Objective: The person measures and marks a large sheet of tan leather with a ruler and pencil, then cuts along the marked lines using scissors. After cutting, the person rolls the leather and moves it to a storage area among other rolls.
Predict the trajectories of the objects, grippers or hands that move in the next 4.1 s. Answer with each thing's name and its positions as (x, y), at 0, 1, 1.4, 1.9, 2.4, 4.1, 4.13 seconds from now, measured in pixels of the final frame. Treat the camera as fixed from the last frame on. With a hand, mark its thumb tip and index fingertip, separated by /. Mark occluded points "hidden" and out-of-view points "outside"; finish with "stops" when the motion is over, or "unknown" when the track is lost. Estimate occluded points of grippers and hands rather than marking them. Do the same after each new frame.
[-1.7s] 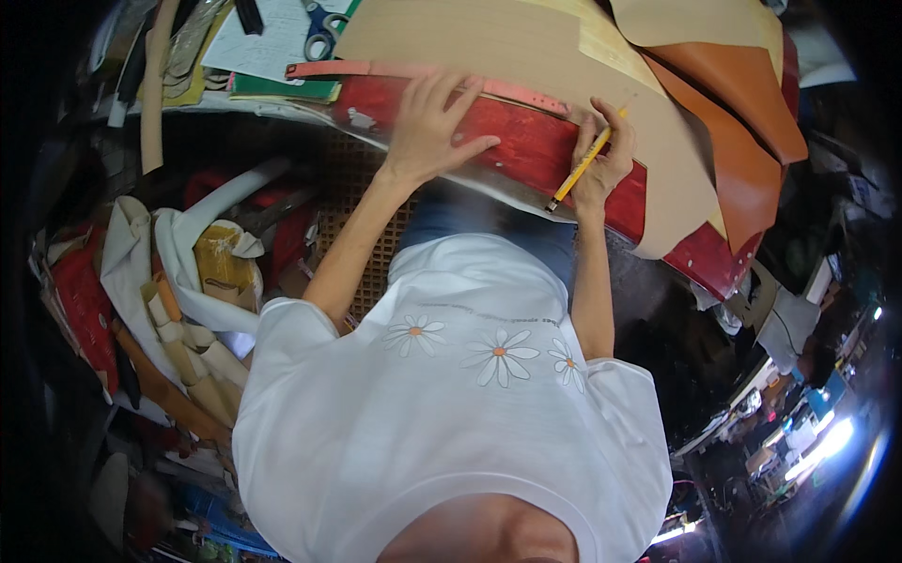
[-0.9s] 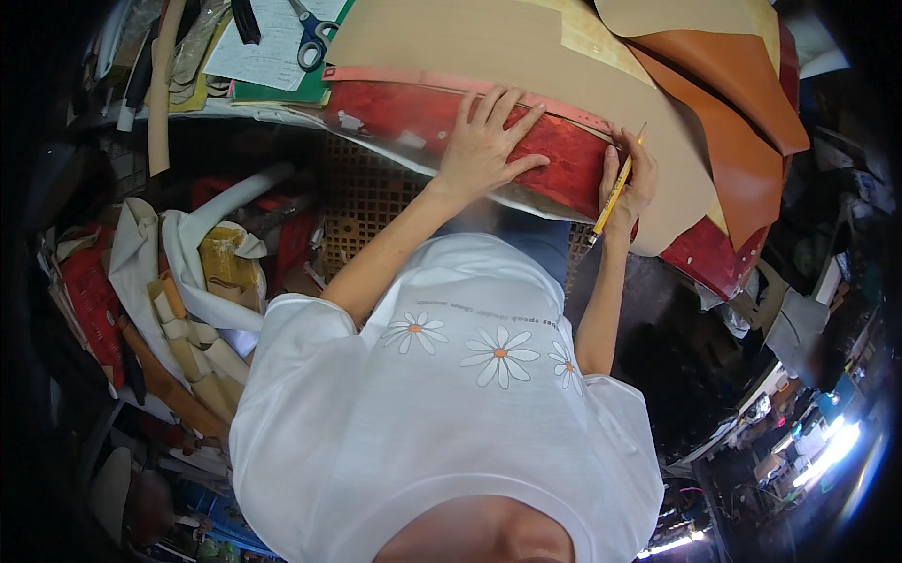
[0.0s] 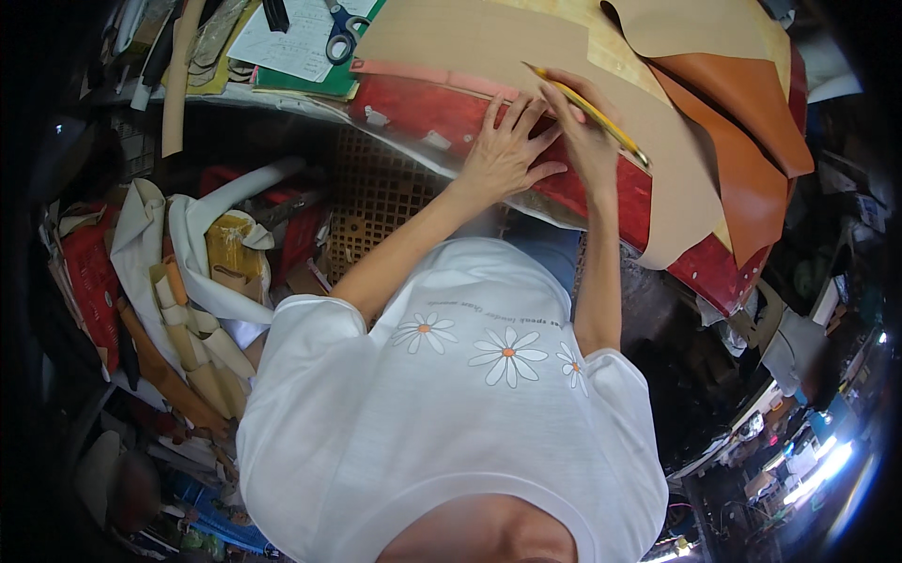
pink ruler: (492, 89) (501, 92) (494, 85) (496, 89) (489, 113) outside outside
yellow pencil: (588, 110) (686, 165) (565, 127) (672, 162) (703, 225) (736, 72) (728, 72)
large tan leather sheet with brown reverse side: (653, 113) (653, 113) (653, 113) (653, 113) (668, 137) (655, 89) (651, 87)
left hand: (563, 169)/(564, 120) (554, 157)/(563, 120) (523, 96)/(555, 106) (523, 87)/(551, 102) (501, 136)/(533, 131) outside outside
right hand: (553, 89)/(552, 83) (660, 145)/(646, 155) (525, 114)/(523, 111) (646, 142)/(637, 147) (703, 193)/(704, 177) (730, 62)/(753, 56) (726, 63)/(749, 58)

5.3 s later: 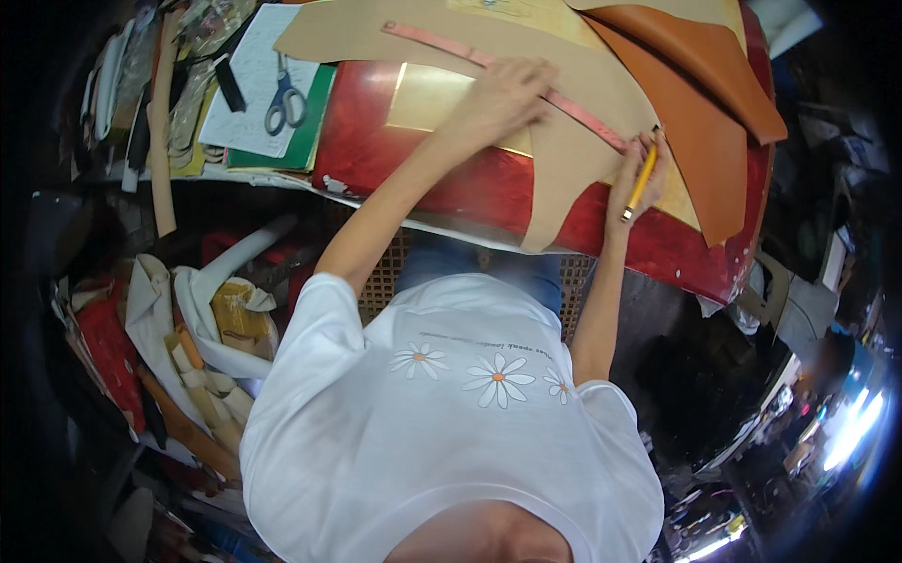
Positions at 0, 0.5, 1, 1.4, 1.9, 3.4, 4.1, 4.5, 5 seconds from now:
pink ruler: (516, 76) (510, 72) (513, 83) (504, 74) (506, 79) (454, 92) (414, 19) (340, 21) (303, 51)
yellow pencil: (641, 176) (636, 144) (668, 159) (589, 92) (560, 78) (612, 266) (672, 102) (679, 106) (644, 95)
large tan leather sheet with brown reverse side: (592, 84) (592, 84) (592, 84) (592, 84) (592, 84) (595, 154) (616, 135) (617, 130) (583, 120)
left hand: (542, 102)/(551, 75) (471, 65)/(479, 50) (488, 81)/(488, 71) (471, 67)/(476, 57) (478, 77)/(483, 65) (422, 95)/(423, 76) (395, 55)/(383, 36) (355, 39)/(334, 25) (299, 90)/(286, 73)
right hand: (637, 146)/(655, 135) (633, 115)/(647, 105) (651, 125)/(650, 117) (550, 79)/(543, 85) (520, 69)/(515, 78) (594, 252)/(612, 252) (677, 85)/(684, 94) (672, 87)/(695, 94) (641, 85)/(653, 80)

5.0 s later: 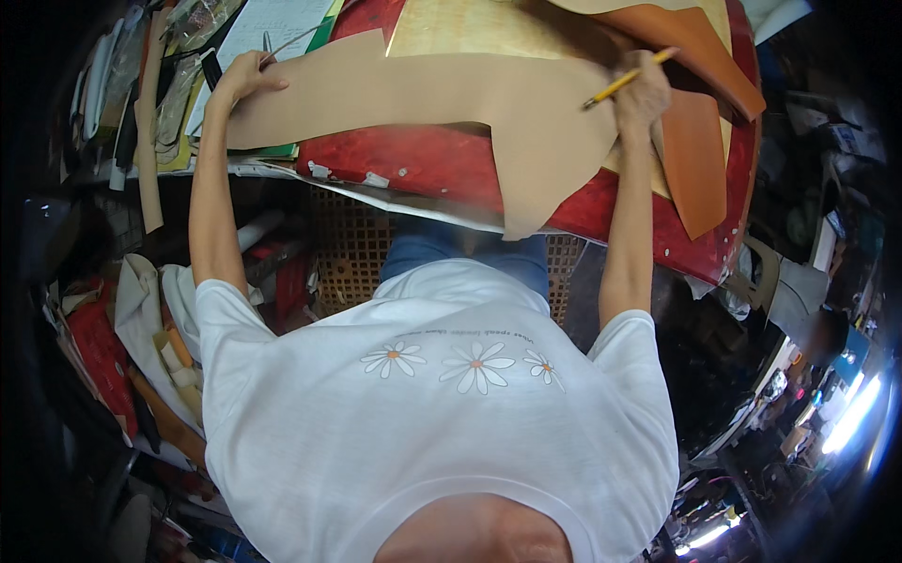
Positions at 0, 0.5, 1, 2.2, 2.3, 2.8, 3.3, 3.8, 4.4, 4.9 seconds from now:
pink ruler: (289, 42) (443, 80) (437, 125) (385, 86) (314, 48) (370, 24) (446, 66) (460, 66) stops
yellow pencil: (627, 77) (631, 119) (642, 88) (729, 78) (742, 78) (631, 100) (606, 103) (614, 105) (622, 107) (538, 39)
large tan leather sheet with brown reverse side: (567, 101) (573, 117) (603, 131) (581, 95) stops
left hand: (284, 81)/(271, 65) (388, 91)/(400, 65) (405, 123)/(422, 92) (331, 102)/(323, 75) (304, 79)/(289, 61) (331, 54)/(317, 40) (433, 83)/(431, 49) (407, 75)/(406, 68) (494, 103)/(489, 68) (507, 112)/(502, 76)
right hand: (624, 68)/(636, 62) (621, 98)/(625, 85) (663, 73)/(660, 56) (720, 69)/(732, 75) (726, 70)/(736, 78) (614, 82)/(633, 67) (582, 86)/(595, 76) (599, 86)/(606, 79) (613, 81)/(622, 73) (496, 42)/(497, 49)

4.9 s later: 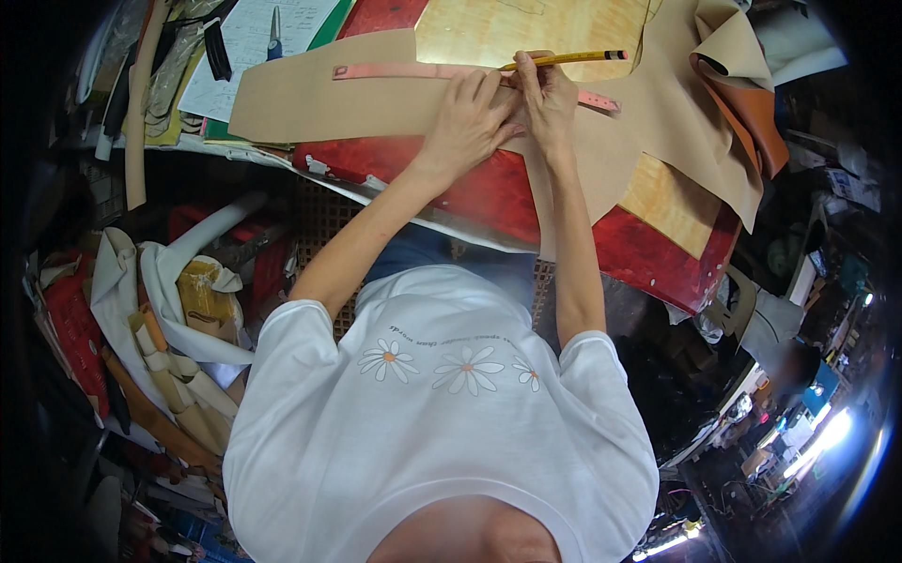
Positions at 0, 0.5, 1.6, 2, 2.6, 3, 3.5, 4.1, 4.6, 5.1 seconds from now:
yellow pencil: (562, 59) (661, 110) (559, 86) (672, 117) (635, 162) (631, 156) (623, 151) (519, 91) (669, 132) (646, 170)
left hand: (517, 127)/(518, 90) (505, 108)/(519, 85) (518, 83)/(534, 81) (502, 70)/(551, 81) (500, 106)/(525, 95) (507, 101)/(531, 97) (498, 88)/(548, 103) (502, 92)/(546, 100) (510, 94)/(545, 104) (499, 100)/(528, 93)
right hand: (520, 55)/(517, 61) (637, 96)/(626, 98) (515, 79)/(513, 89) (642, 102)/(635, 106) (628, 134)/(628, 123) (625, 132)/(622, 123) (622, 127)/(626, 122) (474, 91)/(477, 93) (644, 118)/(634, 123) (641, 142)/(638, 129)

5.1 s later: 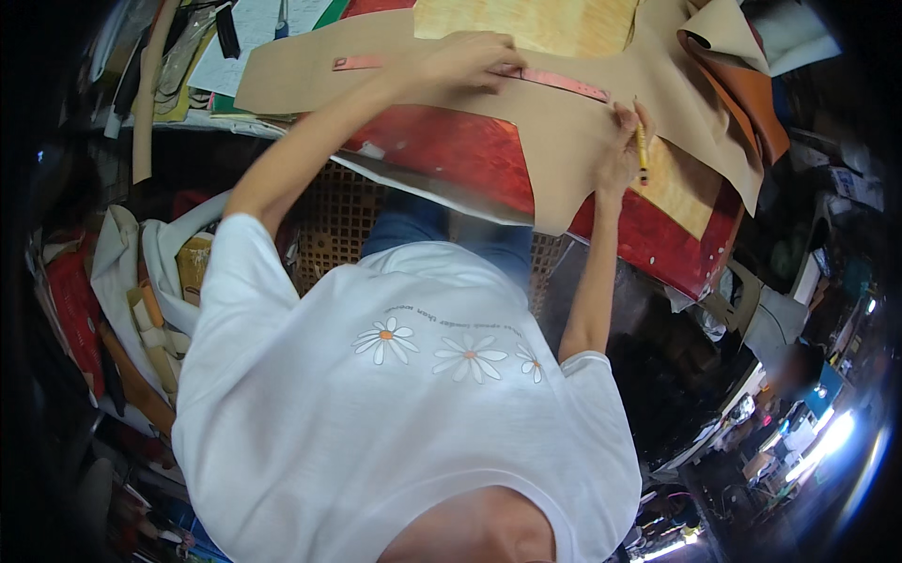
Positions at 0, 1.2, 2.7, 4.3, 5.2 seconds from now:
pink ruler: (476, 68) (480, 81) (476, 79) (298, 52) (415, 99)
yellow pencil: (641, 144) (626, 145) (659, 112) (574, 192) (441, 65)
left hand: (495, 76)/(524, 69) (495, 83)/(516, 85) (492, 74)/(540, 87) (281, 79)/(281, 72) (420, 75)/(422, 43)
right hand: (635, 115)/(632, 105) (621, 118)/(625, 108) (632, 106)/(626, 117) (567, 153)/(581, 137) (419, 49)/(427, 48)

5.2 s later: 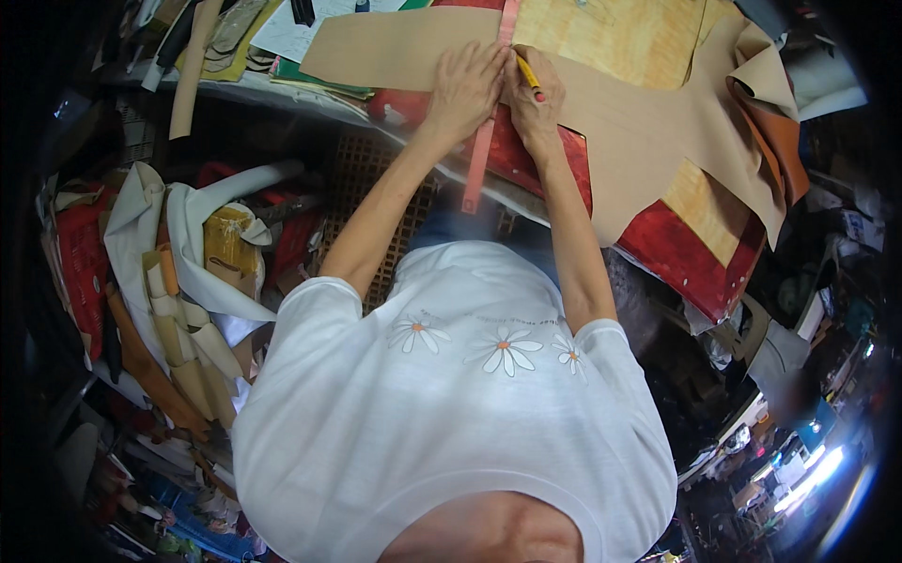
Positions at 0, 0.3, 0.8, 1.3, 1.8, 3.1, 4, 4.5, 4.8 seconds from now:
pink ruler: (492, 101) (488, 97) (412, 54) (382, 44) (459, 8) (646, 147) (613, 176) (574, 144) (588, 156)
yellow pencil: (527, 73) (616, 119) (612, 233) (501, 221) (758, 220) (778, 230) (649, 261) (642, 243) (650, 254)
large tan leather sheet with brown reverse side: (648, 127) (648, 127) (648, 121) (580, 101) (576, 109) (589, 126) (606, 131) stops
left hand: (500, 79)/(506, 49) (499, 83)/(497, 50) (395, 88)/(391, 80) (368, 33)/(382, 33) outside (647, 163)/(678, 148) (552, 135)/(557, 122) (536, 121)/(547, 114) (549, 127)/(558, 120)
right hand: (510, 54)/(515, 54) (593, 100)/(577, 95) (605, 210)/(629, 212) (491, 194)/(506, 186) (755, 200)/(772, 204) (776, 211)/(781, 216) (655, 227)/(661, 227) (647, 208)/(656, 206) (655, 227)/(665, 228)

